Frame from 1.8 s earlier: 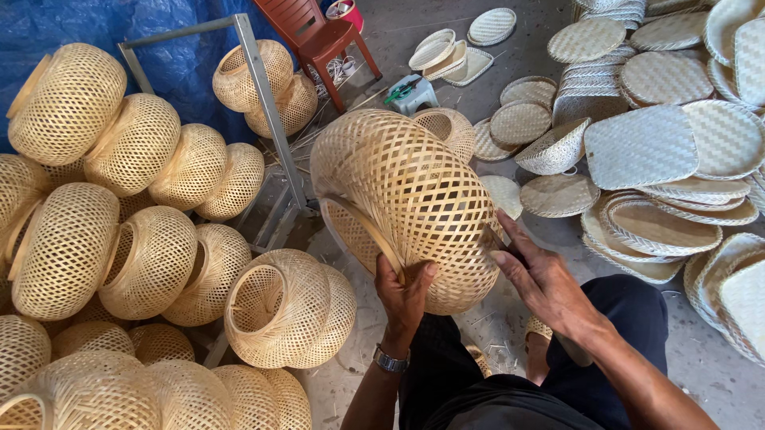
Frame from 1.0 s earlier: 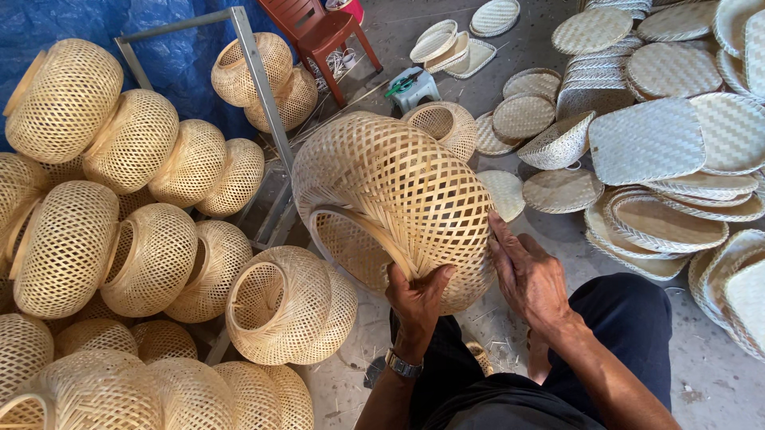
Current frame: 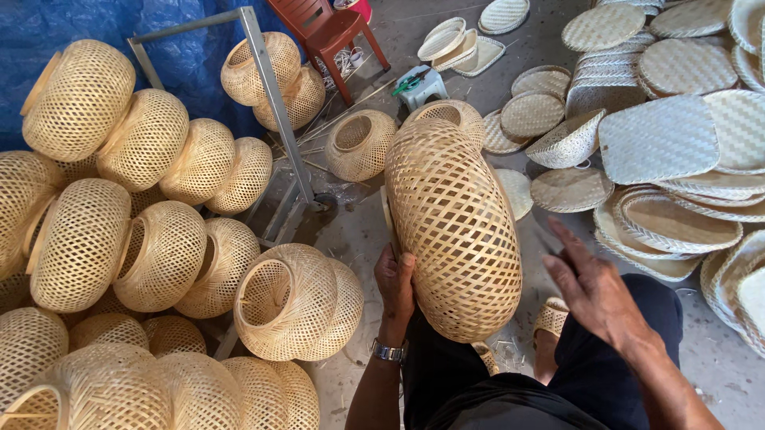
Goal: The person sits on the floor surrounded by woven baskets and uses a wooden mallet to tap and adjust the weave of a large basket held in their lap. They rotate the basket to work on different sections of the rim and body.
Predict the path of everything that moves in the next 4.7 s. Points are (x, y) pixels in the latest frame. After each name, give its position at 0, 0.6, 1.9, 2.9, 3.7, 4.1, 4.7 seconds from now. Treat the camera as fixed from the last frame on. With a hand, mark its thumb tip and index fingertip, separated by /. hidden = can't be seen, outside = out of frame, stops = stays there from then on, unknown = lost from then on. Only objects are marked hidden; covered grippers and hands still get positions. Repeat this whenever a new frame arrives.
large round woven bamboo basket: (452, 227) (446, 228) (452, 240) (452, 248) (442, 231) (405, 221) (412, 234)
knife with wooden handle: hidden (574, 288) (572, 249) (568, 258) (575, 278) (578, 289) (548, 249)
left hand: (407, 259)/(412, 243) (411, 259)/(411, 244) (420, 254)/(416, 242) (426, 254)/(421, 245) (417, 254)/(413, 235) (427, 255)/(411, 240) (434, 261)/(419, 245)
right hand: (544, 262)/(551, 217) (506, 272)/(477, 238) (522, 275)/(484, 245) (516, 276)/(497, 245) (565, 258)/(546, 231) (504, 284)/(499, 227) (499, 272)/(478, 249)

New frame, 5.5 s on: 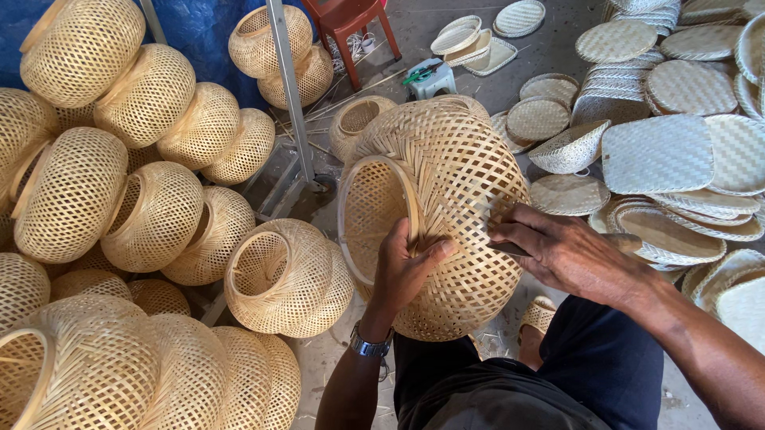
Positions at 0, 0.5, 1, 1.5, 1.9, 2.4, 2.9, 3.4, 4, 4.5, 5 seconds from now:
large round woven bamboo basket: (435, 216) (435, 215) (437, 215) (439, 208) (453, 209) (442, 210) (434, 222) (439, 224) (438, 232) (445, 230) (452, 232)
knife with wooden handle: (564, 245) (560, 248) (558, 252) (556, 303) (556, 332) (561, 307) (561, 286) (544, 289) (534, 290) (529, 286) (530, 269)
left hand: (450, 244)/(437, 223) (448, 240)/(435, 224) (449, 239)/(437, 224) (441, 232)/(430, 221) (433, 229)/(425, 218) (414, 236)/(409, 221) (381, 249)/(393, 239) (397, 261)/(401, 250) (401, 268)/(405, 258) (395, 233)/(404, 231) (410, 219)/(416, 223)
right hand: (518, 267)/(492, 233) (504, 258)/(491, 234) (490, 273)/(484, 239) (519, 238)/(521, 214) (542, 275)/(528, 278) (546, 258)/(528, 259) (545, 244)/(538, 225) (490, 270)/(496, 246) (474, 278)/(478, 252) (475, 281)/(479, 253) (475, 297)/(471, 255)

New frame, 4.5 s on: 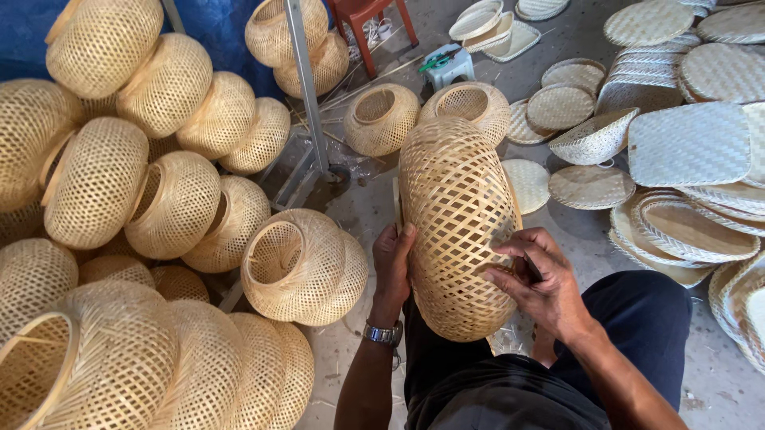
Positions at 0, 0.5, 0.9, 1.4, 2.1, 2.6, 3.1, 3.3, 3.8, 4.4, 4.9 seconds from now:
large round woven bamboo basket: (458, 226) (464, 228) (463, 229) (455, 213) (443, 223) (446, 229) (445, 220) (443, 213) (441, 219) (446, 216) (448, 221)
knife with wooden handle: (544, 284) (545, 268) (543, 268) (573, 274) (549, 239) (552, 238) (565, 237) (558, 244) hidden hidden hidden
left hand: (407, 228)/(416, 226) (422, 214)/(428, 218) (423, 215)/(426, 223) (400, 218)/(411, 218) (408, 213)/(409, 222) (421, 209)/(419, 219) (414, 211)/(410, 222) (407, 219)/(406, 222) (399, 241)/(405, 230) (389, 181)/(405, 177) (395, 187)/(408, 188)
right hand: (487, 278)/(493, 249) (488, 295)/(484, 252) (486, 294)/(481, 251) (532, 253)/(536, 236) (503, 261)/(475, 232) (511, 273)/(475, 231) (516, 246)/(498, 222) (512, 247)/(501, 223) (480, 278)/(508, 198) (498, 271)/(512, 211) (480, 268)/(487, 225)

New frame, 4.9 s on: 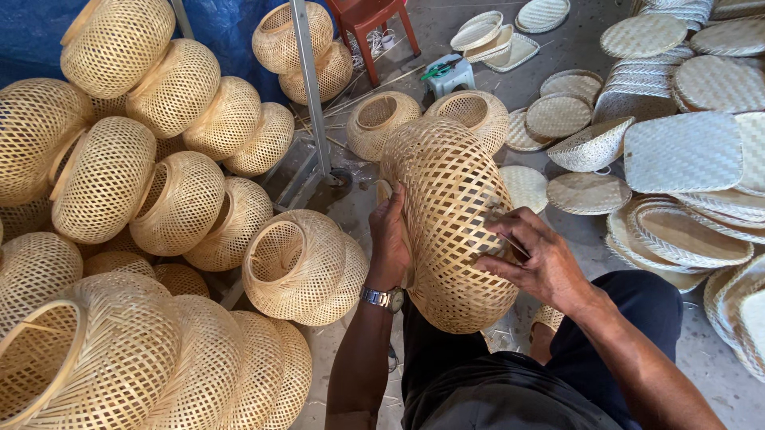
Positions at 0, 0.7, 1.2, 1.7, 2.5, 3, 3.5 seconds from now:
large round woven bamboo basket: (449, 222) (431, 197) (439, 210) (444, 212) (445, 210) (442, 206) (441, 205)
knife with wooden handle: hidden (559, 312) (556, 295) (545, 272) (554, 252) (527, 236) (529, 239)
left hand: (397, 188)/(410, 190) (390, 202)/(398, 196) (414, 230)/(416, 224) (437, 246)/(431, 235) (442, 240)/(434, 218) (430, 238)/(426, 218) (432, 235)/(428, 216)
right hand: (480, 268)/(487, 226) (540, 263)/(530, 262) (536, 264)/(526, 261) (492, 266)/(518, 216) (499, 265)/(489, 226) (486, 267)/(466, 226) (485, 266)/(473, 225)

